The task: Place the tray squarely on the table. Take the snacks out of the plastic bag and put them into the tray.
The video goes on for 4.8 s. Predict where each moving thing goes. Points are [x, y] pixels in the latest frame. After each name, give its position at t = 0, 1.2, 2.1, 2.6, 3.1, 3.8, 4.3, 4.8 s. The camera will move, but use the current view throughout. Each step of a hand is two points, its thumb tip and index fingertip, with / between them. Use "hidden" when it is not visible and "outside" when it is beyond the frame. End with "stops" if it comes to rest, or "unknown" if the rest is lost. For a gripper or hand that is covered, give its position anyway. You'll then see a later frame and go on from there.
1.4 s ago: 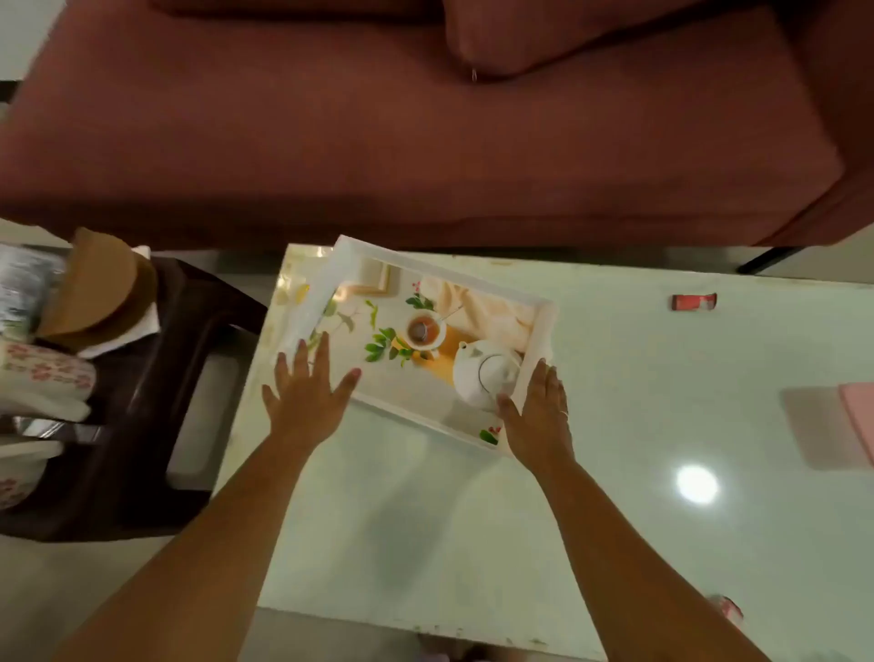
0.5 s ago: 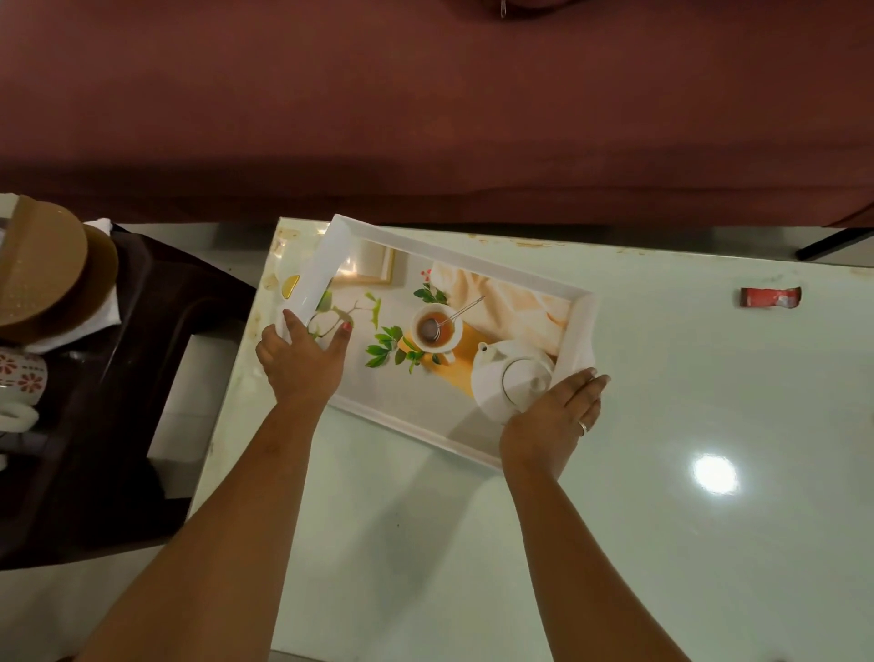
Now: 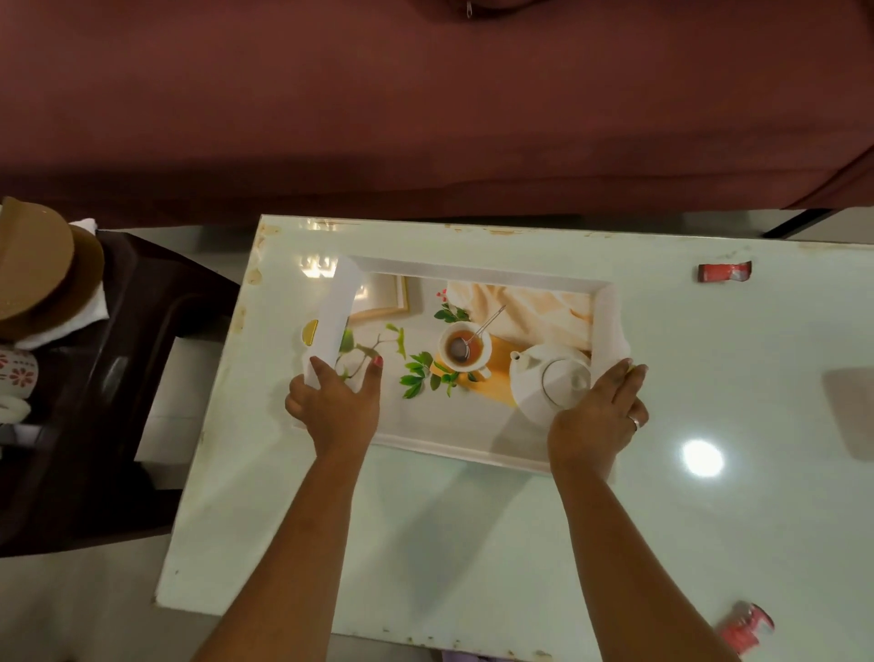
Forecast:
white tray with tea print: [464, 366] [511, 401] [461, 398] stops
clear zip bag with blue seal: outside outside outside outside outside outside outside [237, 323]
left hand: [373, 361]/[309, 358] [409, 426]/[365, 427] [306, 390]/[244, 365] outside outside outside outside [154, 304]/[143, 252]
right hand: [597, 411]/[633, 364] [662, 447]/[686, 396] [403, 427]/[398, 344] [34, 332]/[32, 278] outside outside outside [216, 362]/[193, 359]

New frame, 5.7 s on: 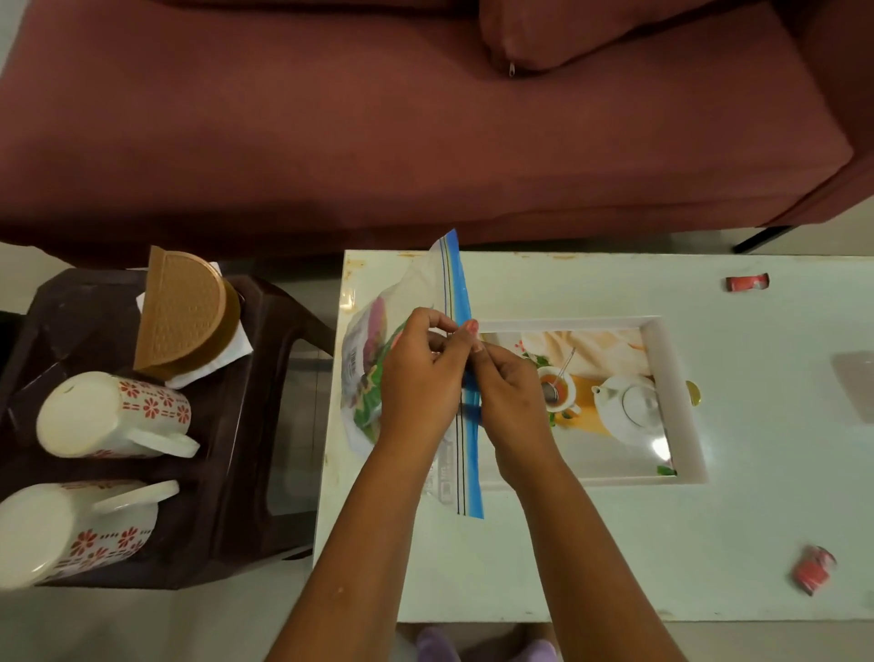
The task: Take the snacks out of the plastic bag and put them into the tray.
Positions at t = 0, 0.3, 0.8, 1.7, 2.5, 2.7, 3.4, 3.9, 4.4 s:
clear zip bag with blue seal: [410, 375] [405, 375] [410, 388] [415, 429] [424, 414] [416, 417] [414, 391] [427, 367] [418, 335]
green Soya Sticks packet: [371, 396] [364, 397] [369, 393] hidden hidden hidden hidden [415, 329] [388, 332]
left hand: [472, 316]/[461, 325] [470, 318]/[456, 323] [460, 333]/[472, 355] [457, 298]/[453, 316] [434, 290]/[411, 306] [438, 316]/[429, 340] [441, 340]/[431, 355] [407, 329]/[390, 342] [350, 338]/[348, 358]
right hand: [474, 338]/[441, 346] [469, 346]/[440, 350] [475, 356]/[470, 335] [468, 306]/[460, 294] [445, 292]/[464, 280] [450, 322]/[459, 306] [453, 363]/[456, 374] [432, 376]/[462, 363] [489, 350]/[529, 292]

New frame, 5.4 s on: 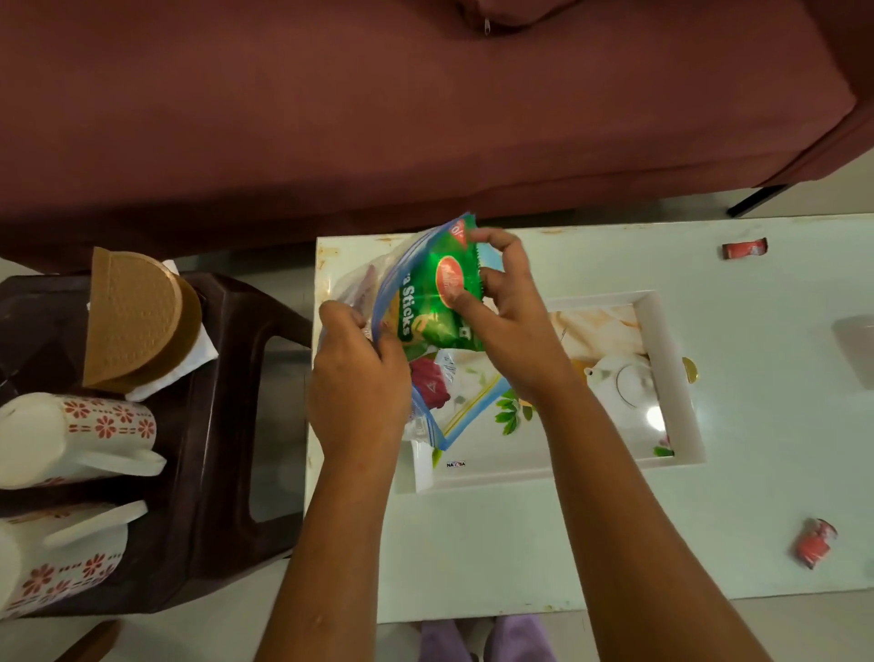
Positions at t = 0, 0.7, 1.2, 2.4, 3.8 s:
clear zip bag with blue seal: [407, 334] [430, 337] [444, 346] [437, 350] [440, 370]
green Soya Sticks packet: [437, 289] [670, 326] [642, 330] stops
pink Tedhe Medhe packet: [430, 379] [449, 363] [461, 352] [460, 354] [699, 407]
pink Tedhe Medhe packet: hidden [391, 317] [404, 315] [365, 320] [364, 317]
left hand: [391, 315]/[356, 317] [524, 344]/[537, 311] [635, 407]/[661, 355] [396, 380]/[390, 345] [651, 473]/[657, 402]
right hand: [452, 285]/[470, 234] [716, 315]/[710, 307] [686, 330]/[703, 307] [454, 378]/[447, 337] [719, 378]/[705, 378]

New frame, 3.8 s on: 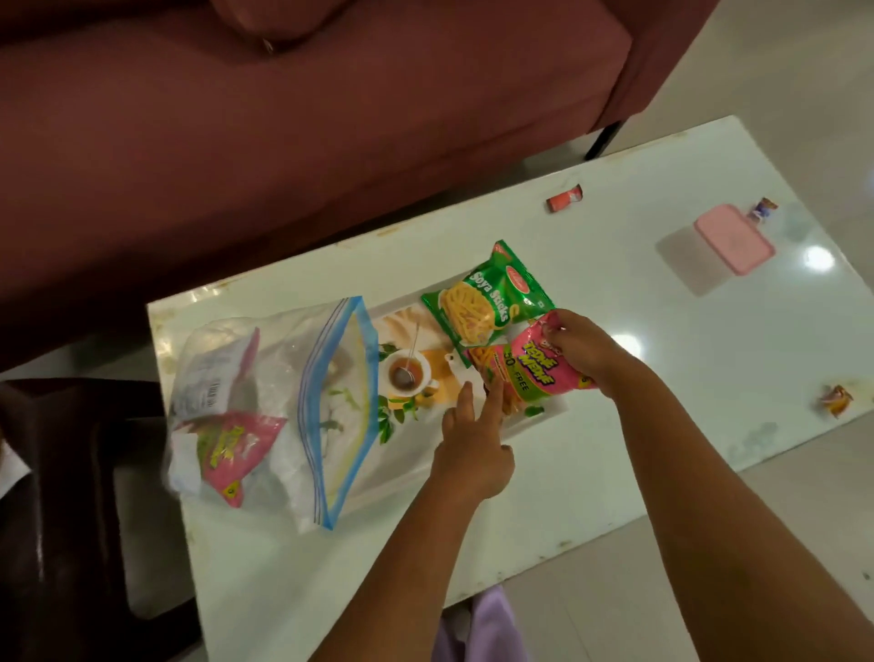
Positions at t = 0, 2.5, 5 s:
clear zip bag with blue seal: [270, 410] [272, 391] [283, 402]
pink Tedhe Medhe packet: [232, 450] [257, 405] [443, 362]
pink Tedhe Medhe packet: [214, 379] [214, 379] [242, 370]
left hand: [505, 440]/[497, 371] [198, 427]/[176, 430] [200, 403]/[196, 393]
right hand: [547, 330]/[535, 334] [290, 377]/[274, 370] [271, 380]/[262, 378]

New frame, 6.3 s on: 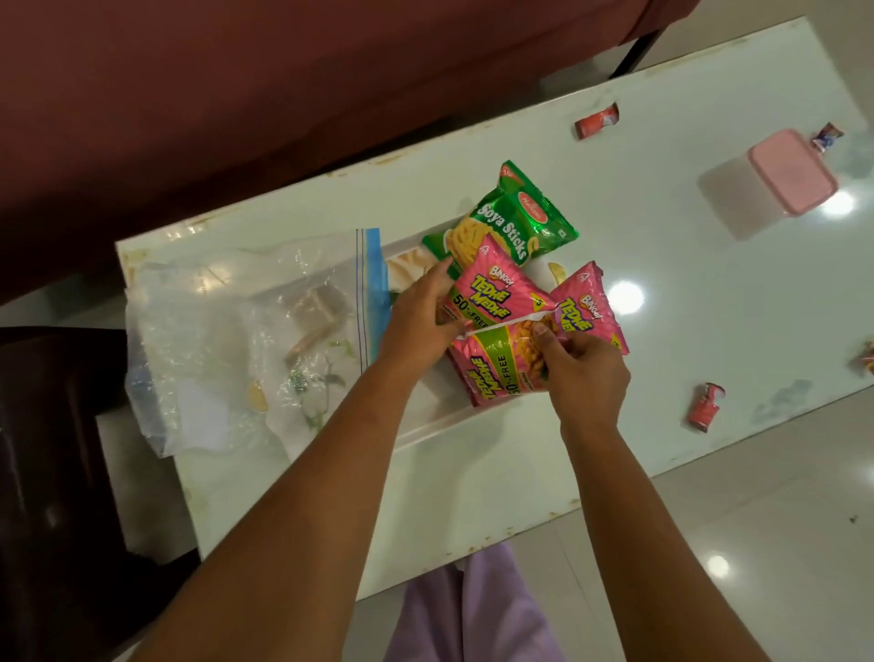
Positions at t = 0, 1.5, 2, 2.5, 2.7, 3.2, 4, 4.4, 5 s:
pink Tedhe Medhe packet: [579, 314] [579, 314] [579, 314] [579, 314] [579, 314] [579, 314] [579, 314] [573, 282] [575, 299]
pink Tedhe Medhe packet: [489, 292] [466, 262] [432, 268] [432, 268] [432, 268] [413, 259] [462, 261] [448, 262] [448, 262]
pink Tedhe Medhe packet: [503, 360] [541, 318] [501, 330] [493, 344] [494, 343] [470, 358] [470, 358] [497, 339] [502, 336]
left hand: [471, 326]/[448, 265] [450, 296]/[444, 280] [466, 347]/[457, 314] [473, 352]/[440, 324] [473, 354]/[441, 328] [405, 307]/[371, 288] [439, 262]/[434, 226] [444, 317]/[398, 290] [462, 315]/[408, 285]
right hand: [542, 319]/[544, 361] [521, 373]/[511, 362] [510, 344]/[524, 305] [512, 369]/[539, 354] [506, 359]/[546, 344] [458, 280]/[465, 239] [474, 278]/[453, 301] [493, 338]/[513, 286] [505, 324]/[544, 291]

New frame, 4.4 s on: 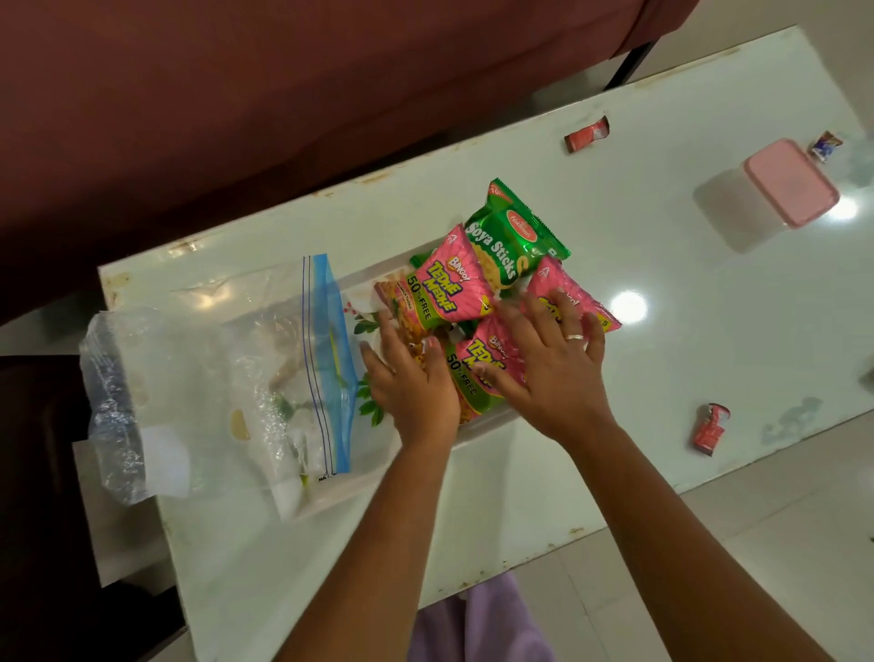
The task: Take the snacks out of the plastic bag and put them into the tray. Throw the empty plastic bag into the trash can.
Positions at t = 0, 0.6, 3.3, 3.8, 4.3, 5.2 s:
clear zip bag with blue seal: [221, 379] [221, 379] outside outside outside outside
pink Tedhe Medhe packet: [565, 300] [571, 321] [548, 326] stops
pink Tedhe Medhe packet: [481, 366] [486, 363] outside hidden hidden hidden
right hand: [480, 362]/[501, 306] [492, 347]/[534, 311] outside outside outside outside

